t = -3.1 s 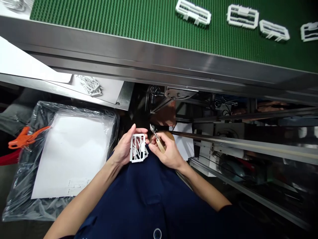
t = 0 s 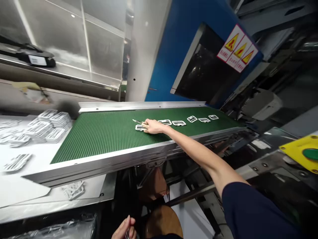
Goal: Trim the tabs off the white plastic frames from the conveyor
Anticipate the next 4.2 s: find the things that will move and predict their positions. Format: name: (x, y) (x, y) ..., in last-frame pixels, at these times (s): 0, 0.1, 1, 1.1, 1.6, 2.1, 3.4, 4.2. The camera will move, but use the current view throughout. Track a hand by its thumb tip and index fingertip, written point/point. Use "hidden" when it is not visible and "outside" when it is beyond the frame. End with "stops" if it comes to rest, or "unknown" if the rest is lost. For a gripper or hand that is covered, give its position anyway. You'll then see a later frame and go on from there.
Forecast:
wooden-handled cutting pliers: (141, 123) (141, 125) (155, 190) (156, 194) (152, 201) (148, 219) (152, 238) (154, 223)
white plastic frame: (142, 127) (142, 128) (141, 209) (144, 215) (145, 228) outside outside outside
right hand: (146, 131)/(147, 126) (144, 132)/(145, 126) (147, 205)/(151, 201) (148, 211)/(151, 206) (149, 223)/(151, 215) outside/(145, 236) (163, 237)/(159, 229) (160, 225)/(158, 220)

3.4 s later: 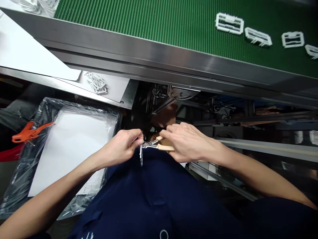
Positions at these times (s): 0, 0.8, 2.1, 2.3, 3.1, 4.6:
wooden-handled cutting pliers: (158, 144) (162, 137) (159, 126) (152, 131) (167, 120) (145, 122)
stack of white plastic frames: hidden (134, 147) (134, 143) (134, 142) (130, 145) (128, 138)
white plastic frame: (142, 155) (137, 145) (136, 136) (137, 135) (160, 128) (137, 133)
left hand: (143, 140)/(141, 146) (140, 128)/(147, 134) (133, 119)/(143, 120) (134, 118)/(142, 119) (135, 129)/(138, 124) (124, 119)/(131, 121)
right hand: (168, 148)/(167, 142) (167, 141)/(166, 137) (152, 134)/(155, 134) (143, 140)/(148, 136) (167, 123)/(158, 130) (137, 133)/(138, 134)

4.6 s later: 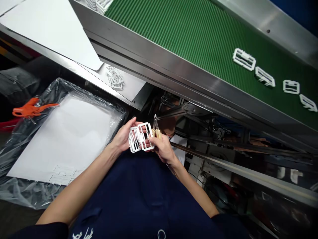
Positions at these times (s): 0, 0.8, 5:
wooden-handled cutting pliers: (157, 128) (133, 105) hidden
left hand: (136, 119)/(142, 124) (78, 145)/(79, 145) unknown
right hand: (148, 137)/(147, 138) (127, 110)/(137, 107) outside

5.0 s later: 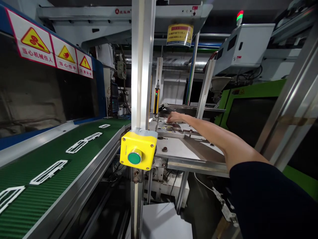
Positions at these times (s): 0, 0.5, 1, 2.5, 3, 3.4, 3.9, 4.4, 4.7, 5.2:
white plastic frame: hidden hidden outside (170, 127) hidden hidden hidden hidden hidden hidden
right hand: (167, 123)/(169, 123) (167, 123)/(169, 122) (164, 111)/(167, 115) (169, 127)/(172, 130) (143, 198)/(123, 182) unknown

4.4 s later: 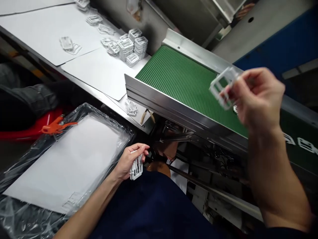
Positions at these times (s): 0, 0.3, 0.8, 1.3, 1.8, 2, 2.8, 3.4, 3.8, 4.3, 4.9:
wooden-handled cutting pliers: (148, 116) (148, 116) (143, 117) (144, 128) (148, 146) (150, 148) (148, 161) (162, 178) (163, 182) (167, 171) (173, 172)
stack of white plastic frames: (136, 167) (117, 170) (107, 185) (98, 199) (114, 179) (117, 179) (120, 172) (132, 182) (135, 184) (135, 182) (136, 185)
white plastic frame: (225, 88) (146, 155) (137, 162) (127, 170) (131, 163) (133, 163) (136, 177) (142, 197) (143, 199) (143, 198) (143, 182)
left hand: (145, 147)/(148, 147) (133, 152)/(136, 150) unknown
right hand: (224, 91)/(225, 90) (145, 150)/(147, 152) (137, 120)/(147, 114) unknown

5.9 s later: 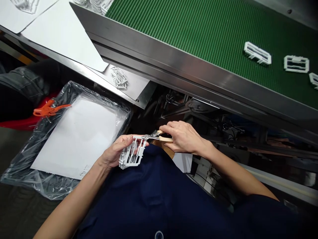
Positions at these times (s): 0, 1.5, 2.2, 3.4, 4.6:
wooden-handled cutting pliers: (158, 137) (164, 126) (148, 137) outside (186, 116)
stack of white plastic frames: (128, 157) (131, 148) (137, 139) (138, 137) (136, 143)
white plastic frame: (136, 151) (157, 135) (140, 136) hidden hidden
white plastic frame: (257, 53) (257, 53) (257, 53) (293, 16) (156, 121)
left hand: (135, 138)/(146, 138) (135, 125)/(142, 128) (138, 121)/(142, 124) (146, 123)/(147, 119) (146, 124)/(146, 125)
right hand: (164, 139)/(161, 134) (165, 132)/(157, 134) (139, 145)/(144, 136) (267, 48)/(288, 30) (170, 119)/(174, 120)

